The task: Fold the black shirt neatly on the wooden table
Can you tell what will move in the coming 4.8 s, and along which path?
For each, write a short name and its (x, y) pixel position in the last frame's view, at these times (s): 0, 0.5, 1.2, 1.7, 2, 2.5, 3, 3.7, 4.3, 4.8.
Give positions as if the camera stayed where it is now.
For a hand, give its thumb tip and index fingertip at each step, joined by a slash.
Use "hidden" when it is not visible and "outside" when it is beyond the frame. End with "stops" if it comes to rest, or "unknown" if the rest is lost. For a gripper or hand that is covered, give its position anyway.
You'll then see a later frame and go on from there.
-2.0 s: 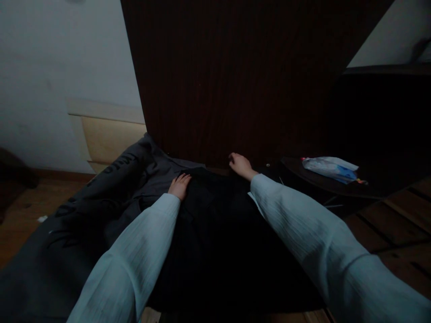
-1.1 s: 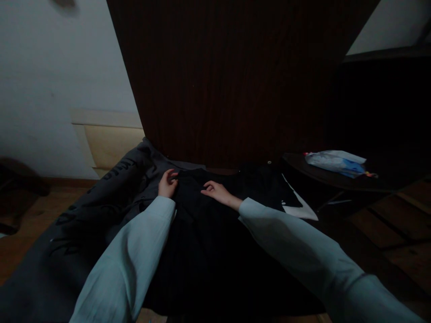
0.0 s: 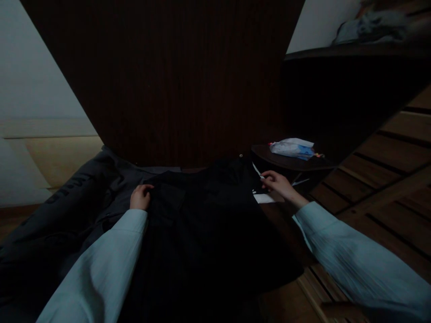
black shirt: (202, 231) (203, 231) (206, 233) (204, 232) (203, 231) (202, 232) (209, 230) (222, 224) (220, 225) (211, 229)
left hand: (146, 194)/(153, 189) (147, 194)/(154, 189) (152, 193)/(156, 188) (184, 214)/(187, 211) stops
right hand: (260, 179)/(260, 176) (257, 179)/(253, 174) (261, 178)/(259, 172) (245, 180)/(234, 170) (229, 214)/(212, 208) (234, 197)/(233, 195) (254, 201)/(246, 203) (258, 200)/(252, 196) (253, 204)/(246, 200) (248, 195)/(245, 185)

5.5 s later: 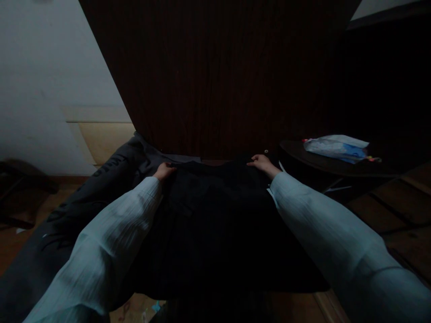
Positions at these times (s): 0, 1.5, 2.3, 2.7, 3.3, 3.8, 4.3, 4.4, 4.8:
left hand: (178, 170)/(173, 165) (219, 202)/(225, 197) (170, 183)/(174, 175) stops
right hand: (248, 166)/(251, 163) (262, 212)/(255, 206) (246, 171)/(251, 161) (262, 166)/(256, 162) (258, 180)/(259, 181) (265, 178)/(267, 178) (252, 169)/(254, 167) (254, 166)/(256, 164) (251, 165)/(252, 159)

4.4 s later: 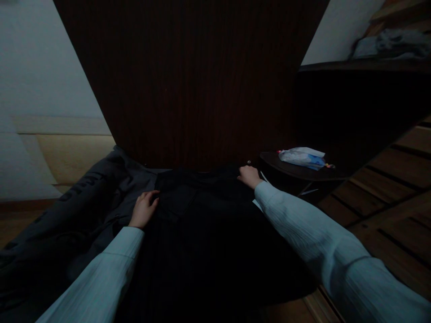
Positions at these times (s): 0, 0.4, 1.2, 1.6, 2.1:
left hand: (157, 199)/(158, 193) (157, 199)/(159, 193) (158, 200)/(158, 192) (164, 199)/(154, 186) (169, 201)/(176, 182)
right hand: (240, 177)/(241, 174) (238, 176)/(238, 170) (189, 206)/(184, 194) (187, 210)/(182, 198) (187, 205)/(183, 199)

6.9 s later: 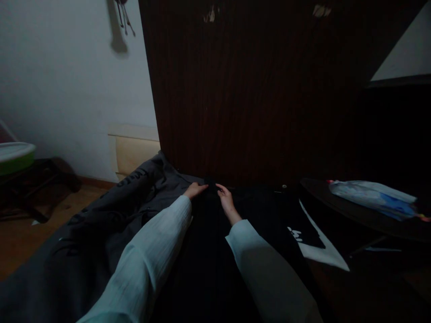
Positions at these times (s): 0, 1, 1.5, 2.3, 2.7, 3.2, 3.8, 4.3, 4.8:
left hand: (210, 188)/(205, 192) (208, 190)/(207, 175) (206, 190)/(207, 179) (206, 189)/(208, 182) (207, 189)/(209, 181) (207, 191)/(208, 182) (205, 193)/(210, 183) (204, 193)/(209, 188) (202, 195)/(207, 189)
right hand: (218, 192)/(214, 185) (214, 195)/(213, 184) (215, 193)/(213, 186) (213, 194)/(212, 188) (213, 194)/(212, 188) (214, 195)/(212, 187) (215, 196)/(213, 186) (201, 205)/(204, 192) unknown

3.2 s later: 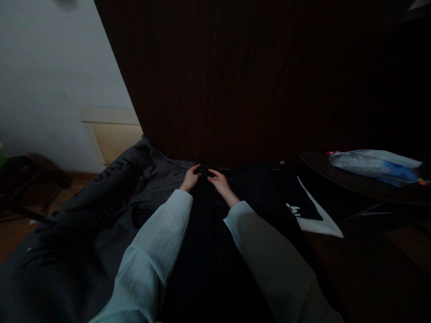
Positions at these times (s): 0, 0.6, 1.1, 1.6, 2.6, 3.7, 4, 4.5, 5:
black shirt: (233, 236) (232, 236) (232, 236) (232, 237) (233, 239) (238, 245) stops
right hand: (208, 178)/(206, 170) (209, 179)/(207, 169) (195, 190)/(198, 176) unknown

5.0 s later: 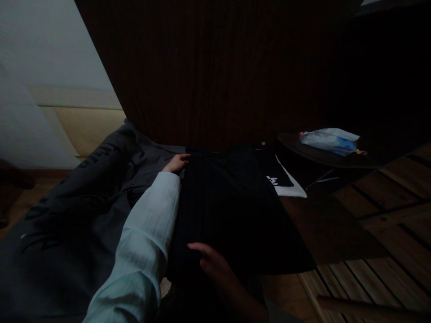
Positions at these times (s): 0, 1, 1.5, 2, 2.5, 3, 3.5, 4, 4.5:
black shirt: (230, 212) (228, 213) (228, 213) (225, 210) (226, 210) (227, 211) (220, 210) (220, 213) (217, 215)
left hand: (189, 163)/(191, 156) (190, 163)/(191, 155) (189, 163)/(190, 155) (189, 162)/(190, 155) (192, 151)/(196, 144) (206, 163)/(208, 159) (207, 160)/(209, 150) (204, 162)/(209, 162) (205, 162)/(210, 159)
right hand: (201, 261)/(190, 248) outside/(170, 320) (202, 319)/(194, 308) (283, 205)/(279, 201) (256, 165)/(259, 164) (234, 162)/(235, 162) (208, 168)/(210, 170) (227, 194)/(233, 189) (290, 256)/(291, 255)

